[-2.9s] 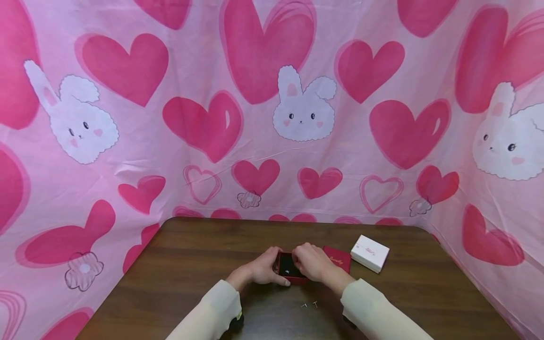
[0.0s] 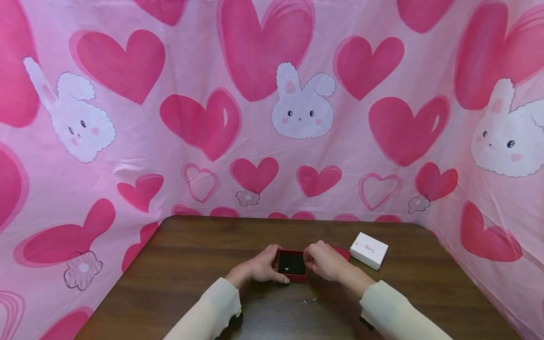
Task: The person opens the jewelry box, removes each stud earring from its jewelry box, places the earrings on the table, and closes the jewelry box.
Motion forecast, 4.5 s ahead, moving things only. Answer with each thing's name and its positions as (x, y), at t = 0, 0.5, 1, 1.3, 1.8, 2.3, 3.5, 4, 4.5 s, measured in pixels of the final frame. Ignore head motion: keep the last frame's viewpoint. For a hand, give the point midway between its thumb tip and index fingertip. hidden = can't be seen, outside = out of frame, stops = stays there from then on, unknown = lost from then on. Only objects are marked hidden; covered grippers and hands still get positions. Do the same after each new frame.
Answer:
right hand: (305, 269) (307, 272) (309, 273) (311, 275) (314, 282) (312, 289) (309, 298) (309, 295) (303, 280)

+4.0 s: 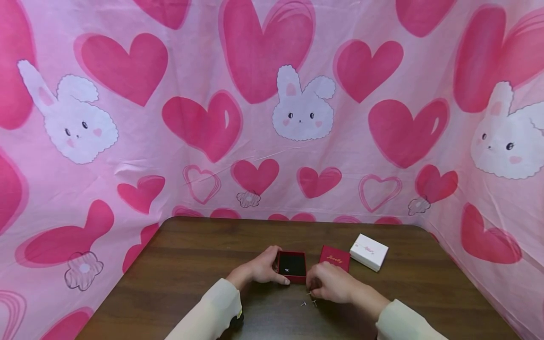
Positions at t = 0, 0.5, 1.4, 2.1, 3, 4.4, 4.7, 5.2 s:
right hand: (309, 296) (304, 281) (296, 276) (292, 273) (285, 270) (285, 274) stops

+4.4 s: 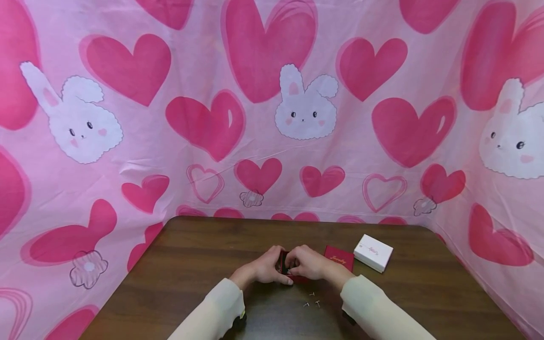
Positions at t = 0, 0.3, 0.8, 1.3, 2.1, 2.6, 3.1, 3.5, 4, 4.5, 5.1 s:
right hand: (288, 274) (289, 275) (290, 274) (290, 273) (292, 273) (293, 272) (295, 272) (298, 273) (297, 274) (301, 275) (304, 275)

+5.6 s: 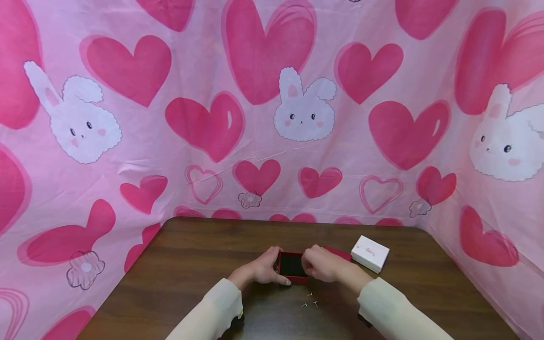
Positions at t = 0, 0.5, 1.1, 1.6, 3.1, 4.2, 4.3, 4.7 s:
right hand: (308, 275) (308, 278) (310, 283) (310, 289) (307, 319) (307, 291) (307, 286) (315, 275)

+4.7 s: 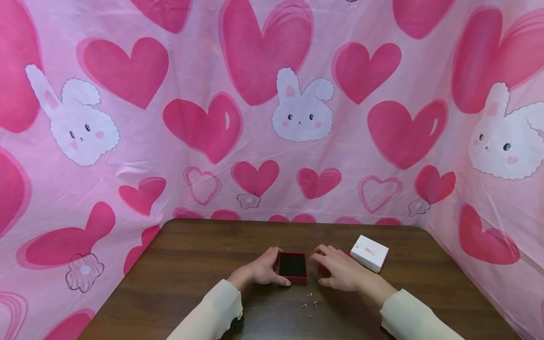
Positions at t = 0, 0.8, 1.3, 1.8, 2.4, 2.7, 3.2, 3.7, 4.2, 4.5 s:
red jewelry box lid: (325, 269) (329, 264) (330, 262) (329, 261) (325, 257) (323, 256) (316, 256) (312, 258) stops
right hand: (314, 275) (325, 269) (327, 268) (326, 268) (322, 260) (318, 260) (313, 261) (310, 265) stops

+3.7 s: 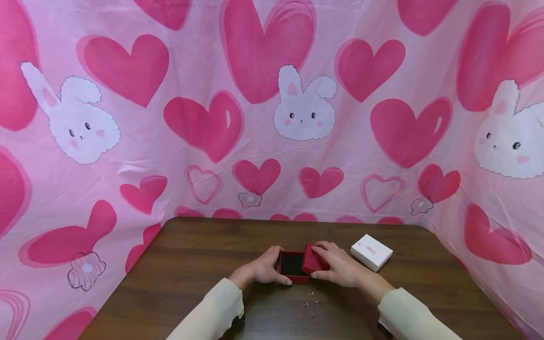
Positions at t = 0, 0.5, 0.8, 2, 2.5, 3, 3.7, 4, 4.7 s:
red jewelry box lid: (314, 260) (311, 261) (311, 261) (299, 261) (294, 261) (291, 261) (290, 262) stops
right hand: (311, 264) (309, 265) (309, 266) (296, 262) (290, 262) (287, 266) (287, 268) stops

